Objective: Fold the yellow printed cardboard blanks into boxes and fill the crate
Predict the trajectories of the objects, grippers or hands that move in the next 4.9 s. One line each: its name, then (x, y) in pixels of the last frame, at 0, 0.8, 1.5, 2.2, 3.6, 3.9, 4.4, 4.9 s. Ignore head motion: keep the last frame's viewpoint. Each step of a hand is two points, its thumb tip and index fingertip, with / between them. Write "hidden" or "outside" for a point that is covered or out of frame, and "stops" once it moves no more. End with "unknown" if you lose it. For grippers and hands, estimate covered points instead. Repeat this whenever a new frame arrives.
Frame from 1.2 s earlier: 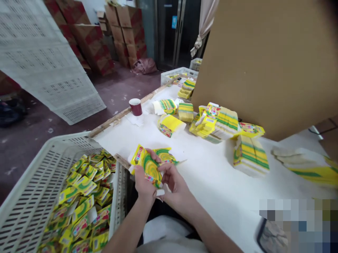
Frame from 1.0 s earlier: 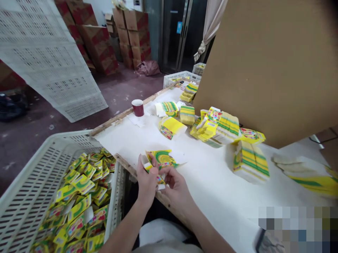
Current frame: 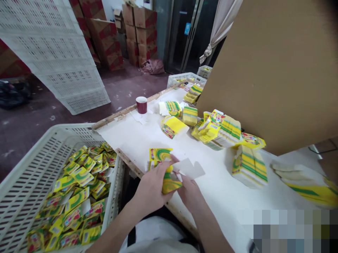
yellow printed cardboard box: (169, 179) (168, 174) (167, 175) (170, 172) (166, 174) (117, 162) hidden hidden
yellow printed cardboard box: (161, 155) (161, 155) (161, 155) (161, 155) (161, 155) (161, 155) (163, 157) (157, 166)
left hand: (172, 188)/(171, 163) (165, 176)/(173, 163) (169, 174)/(169, 157) (167, 182)/(172, 164) (167, 182)/(167, 164) (124, 173)/(116, 155) (147, 176)/(140, 148) (160, 163)/(164, 155)
right hand: (178, 171)/(174, 156) (182, 170)/(179, 175) (182, 180)/(178, 176) (170, 183)/(173, 159) (171, 181)/(170, 161) (172, 168)/(173, 150) (171, 173)/(171, 156) (160, 183)/(162, 170)

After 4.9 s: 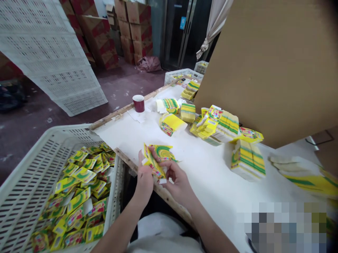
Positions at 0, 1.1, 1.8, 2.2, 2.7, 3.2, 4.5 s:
yellow printed cardboard box: (153, 164) (171, 177) (166, 167) (168, 169) (166, 166) (165, 169) (164, 162)
left hand: (158, 161)/(163, 152) (171, 184)/(175, 164) (166, 173)/(163, 157) (165, 178)/(168, 164) (165, 177)/(169, 159) (167, 175)/(165, 159) (156, 162)/(151, 153)
right hand: (159, 180)/(161, 168) (176, 168)/(169, 156) (179, 174)/(176, 166) (173, 169)/(173, 163) (170, 177)/(168, 154) (176, 171)/(168, 165) (178, 169)/(171, 162)

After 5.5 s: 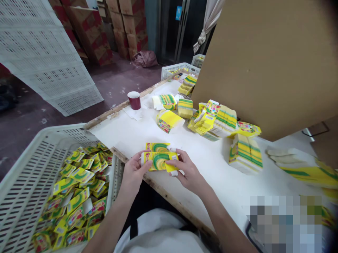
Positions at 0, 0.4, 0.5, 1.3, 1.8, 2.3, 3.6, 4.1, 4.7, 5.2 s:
yellow printed cardboard box: (160, 161) (163, 163) (163, 163) (168, 165) (170, 165) (169, 167) (161, 169) hidden hidden hidden
yellow printed cardboard box: (157, 147) (157, 147) (157, 147) (157, 147) (157, 147) (157, 147) (157, 147) (157, 147) (145, 163) (160, 161)
left hand: (155, 161)/(151, 150) (156, 163)/(155, 153) (157, 162)/(156, 152) (160, 167)/(160, 159) (163, 168)/(162, 161) (162, 168)/(161, 161) (153, 169)/(151, 159) unknown
right hand: (171, 171)/(165, 163) (167, 174)/(170, 154) (167, 175)/(171, 151) (181, 173)/(177, 155) (186, 171)/(181, 150) (187, 173)/(177, 157) (169, 178)/(170, 155) (175, 160)/(167, 149) (149, 203)/(152, 167) (165, 171)/(169, 165)

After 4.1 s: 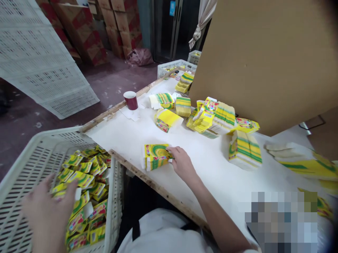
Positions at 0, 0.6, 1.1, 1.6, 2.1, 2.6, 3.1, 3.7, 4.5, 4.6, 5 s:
yellow printed cardboard box: (157, 151) (143, 167) (159, 163) (164, 168) (168, 171) (164, 170) (162, 169) (164, 169) hidden hidden hidden
yellow printed cardboard box: hidden (156, 151) (156, 151) (156, 151) (156, 151) (156, 151) (156, 151) (156, 151) (157, 153) (154, 160) (152, 164)
right hand: (174, 160)/(166, 150) (149, 208)/(151, 170) (165, 174)/(168, 167) (183, 165)/(173, 164) (179, 163)/(169, 153) (166, 180)/(165, 155) (175, 174)/(166, 165) (172, 174)/(169, 153) (167, 167)/(168, 152) (161, 177)/(164, 158) (161, 177)/(161, 168)

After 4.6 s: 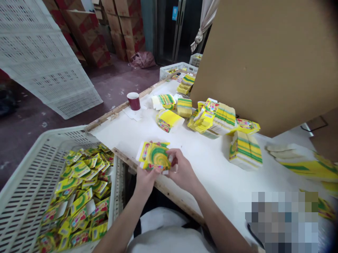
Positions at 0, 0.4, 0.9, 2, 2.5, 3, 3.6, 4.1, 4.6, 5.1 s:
yellow printed cardboard box: (155, 157) (154, 160) (159, 166) (168, 165) (163, 168) (100, 163) hidden hidden hidden hidden
yellow printed cardboard box: hidden (159, 148) (159, 148) (159, 148) (159, 148) (159, 148) (150, 165) (162, 158) (160, 160) (162, 165)
left hand: (155, 164)/(151, 148) (159, 162)/(154, 151) (159, 185)/(152, 146) (166, 174)/(163, 157) (166, 176)/(164, 159) (106, 167)/(87, 156) (157, 161)/(151, 153) (155, 158)/(155, 152) (150, 156)/(148, 153) (154, 162)/(157, 160)
right hand: (162, 173)/(166, 155) (162, 173)/(162, 164) (180, 163)/(170, 166) (176, 168)/(170, 154) (170, 176)/(166, 165) (174, 158)/(168, 147) (152, 188)/(157, 166) (166, 168)/(169, 163) (166, 171)/(169, 168) (168, 174)/(172, 171)

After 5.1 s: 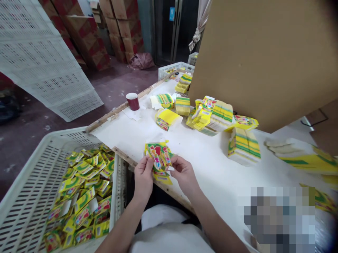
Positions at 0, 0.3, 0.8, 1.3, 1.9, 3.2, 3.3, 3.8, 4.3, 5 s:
yellow printed cardboard box: (160, 160) (161, 158) (165, 170) (173, 178) (169, 169) (158, 160) (159, 159) (156, 161) (154, 160) (159, 160)
left hand: (153, 158)/(156, 156) (158, 162)/(160, 161) (171, 184)/(169, 158) (179, 187)/(177, 160) (170, 179)/(172, 163) (156, 165)/(145, 150) (150, 160)/(144, 151) (151, 160)/(145, 152) (149, 157)/(143, 148) (154, 162)/(150, 154)
right hand: (165, 168)/(170, 166) (169, 166)/(173, 163) (177, 172)/(167, 175) (174, 170)/(171, 158) (170, 178)/(173, 153) (168, 166)/(164, 158) (168, 166)/(164, 158) (170, 171)/(162, 165) (169, 169)/(159, 163) (164, 167)/(169, 143)

